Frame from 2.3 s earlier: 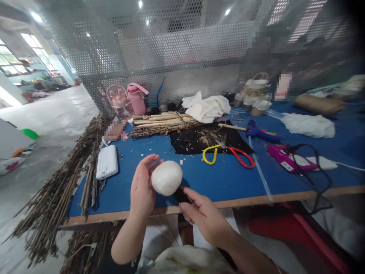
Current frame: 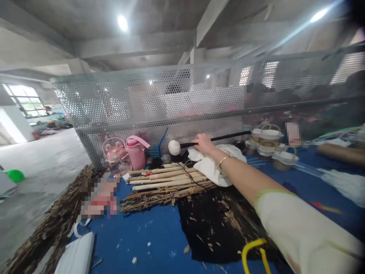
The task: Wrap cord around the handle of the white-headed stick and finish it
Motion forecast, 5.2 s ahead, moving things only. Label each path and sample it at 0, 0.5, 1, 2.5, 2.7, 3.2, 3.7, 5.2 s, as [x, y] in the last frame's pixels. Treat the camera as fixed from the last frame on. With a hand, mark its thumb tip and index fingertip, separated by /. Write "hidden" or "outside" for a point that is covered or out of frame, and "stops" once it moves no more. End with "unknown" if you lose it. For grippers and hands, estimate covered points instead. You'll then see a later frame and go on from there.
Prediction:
white-headed stick with black handle: [178, 147] [188, 163] [188, 163] [186, 147] [182, 141] [171, 155] [171, 158] [170, 160]
red and yellow scissors: [258, 247] [258, 247] [258, 247] [258, 247] [258, 247] [258, 247] [264, 246] outside
blue hot glue gun: [303, 203] [303, 203] [303, 203] [303, 203] [303, 203] [303, 203] [303, 203] [287, 204]
black fabric sheet: [220, 227] [220, 227] [220, 227] [220, 227] [220, 227] [220, 227] [220, 227] [231, 259]
right hand: [194, 145]/[193, 143] [200, 151]/[195, 140] [270, 236]/[264, 223] [206, 165]/[201, 163] [200, 162]/[199, 159] [200, 160]/[201, 151] [291, 266]/[280, 249] [322, 220]/[306, 208]

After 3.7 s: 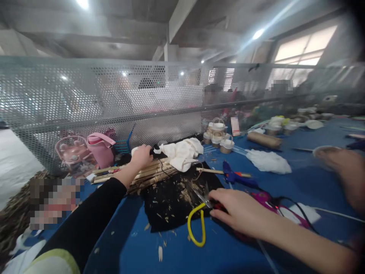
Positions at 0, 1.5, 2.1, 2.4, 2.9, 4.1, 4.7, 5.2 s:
red and yellow scissors: [206, 209] [209, 233] stops
blue hot glue gun: [235, 177] [224, 176] [227, 170] [227, 169] [227, 168] [233, 173] stops
black fabric sheet: [177, 199] [180, 223] [198, 211] [198, 211] [198, 211] [169, 217] [176, 215] [168, 219]
thin black cord: [163, 167] [163, 167] [163, 167] [163, 167] [163, 167] [163, 167] [159, 152] hidden
short wooden stick: [212, 171] [212, 171] [222, 176] [221, 170] [211, 171] stops
left hand: [153, 159]/[152, 153] [183, 212]/[180, 211] [213, 176]/[209, 170] [213, 168]/[212, 168] [171, 178]/[173, 173] [140, 212]/[140, 207] [138, 214]/[140, 205] [134, 214]/[131, 215]
right hand: [213, 215]/[210, 207] [238, 183]/[232, 177] [243, 176]/[236, 172] [244, 178]/[237, 172] [228, 188]/[226, 181] [176, 213]/[169, 207] [151, 143]/[152, 141] [182, 209]/[182, 199]

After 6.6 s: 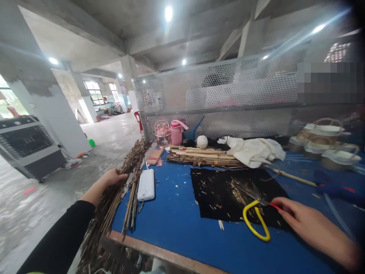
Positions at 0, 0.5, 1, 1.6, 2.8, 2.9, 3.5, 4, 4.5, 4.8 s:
red and yellow scissors: [265, 209] [262, 207] [267, 212] [274, 220] [270, 225] [269, 226] [261, 215] [256, 216] stops
bunch of dried leafy twigs: [119, 179] [102, 178] [201, 175] [210, 191] [204, 191] [203, 191] [204, 195] stops
left hand: [124, 174]/[119, 176] [115, 164]/[117, 169] [203, 182]/[201, 179] [216, 194]/[212, 186] [215, 188]/[208, 190] [214, 188]/[208, 190] [219, 194]/[214, 194] [219, 199]/[216, 198] [220, 200]/[218, 200] [219, 199]/[215, 199]
right hand: [278, 208]/[271, 205] [267, 202]/[268, 204] unknown

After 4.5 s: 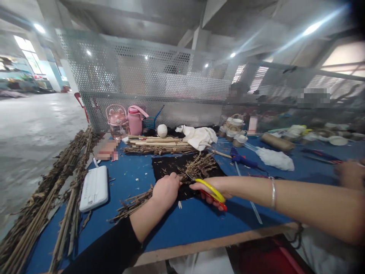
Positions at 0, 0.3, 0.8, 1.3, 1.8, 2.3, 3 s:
red and yellow scissors: [203, 188] [203, 187] [220, 191] [209, 190] [205, 189] stops
left hand: [179, 182]/[177, 182] [178, 182]/[175, 182] [174, 175]/[169, 177] [177, 176]/[173, 180] [177, 178]/[173, 180] [179, 179]/[175, 180] [176, 180]/[172, 182]
right hand: [194, 188]/[201, 197] [199, 194]/[204, 197] [204, 182]/[213, 202] [195, 172]/[202, 203] [201, 201]/[207, 196] stops

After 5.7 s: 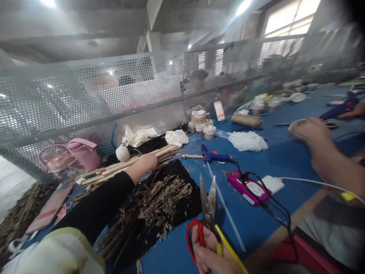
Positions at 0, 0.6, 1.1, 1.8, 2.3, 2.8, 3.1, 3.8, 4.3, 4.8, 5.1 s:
red and yellow scissors: [211, 228] [209, 249] [140, 272] outside [127, 265] [129, 263] [130, 261] [131, 260] [131, 257] [129, 264] [165, 261]
bunch of dried leafy twigs: [151, 205] [138, 215] [122, 208] [123, 211] [125, 208] [127, 208] [129, 209] [130, 208] [127, 208] [126, 208] [114, 211]
left hand: [164, 156]/[162, 152] [129, 232]/[126, 218] [120, 222]/[119, 208] [123, 226]/[119, 221] [122, 227]/[124, 215] [122, 230]/[125, 217] [124, 232]/[127, 222] [127, 233]/[129, 224] [125, 231]/[129, 219] [125, 230]/[127, 219] [118, 222]/[119, 215]
right hand: [194, 246]/[191, 241] [187, 248]/[193, 243] [143, 237]/[133, 273] [133, 240]/[119, 273] [123, 237]/[125, 257] unknown

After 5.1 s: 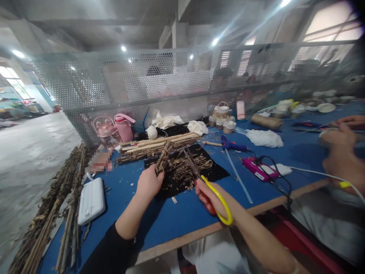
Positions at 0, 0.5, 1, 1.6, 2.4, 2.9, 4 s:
red and yellow scissors: [205, 187] [216, 167] stops
bunch of dried leafy twigs: [161, 164] [171, 165] stops
left hand: [162, 171]/[160, 169] [167, 176]/[167, 168] [163, 172]/[167, 164] [163, 169]/[167, 163] [164, 168]/[168, 163] stops
right hand: [197, 178]/[199, 194] [207, 163]/[219, 166] [179, 162]/[181, 161] [183, 150]/[183, 153] [182, 160]/[182, 162] [184, 150]/[184, 152] [177, 152]/[180, 149]

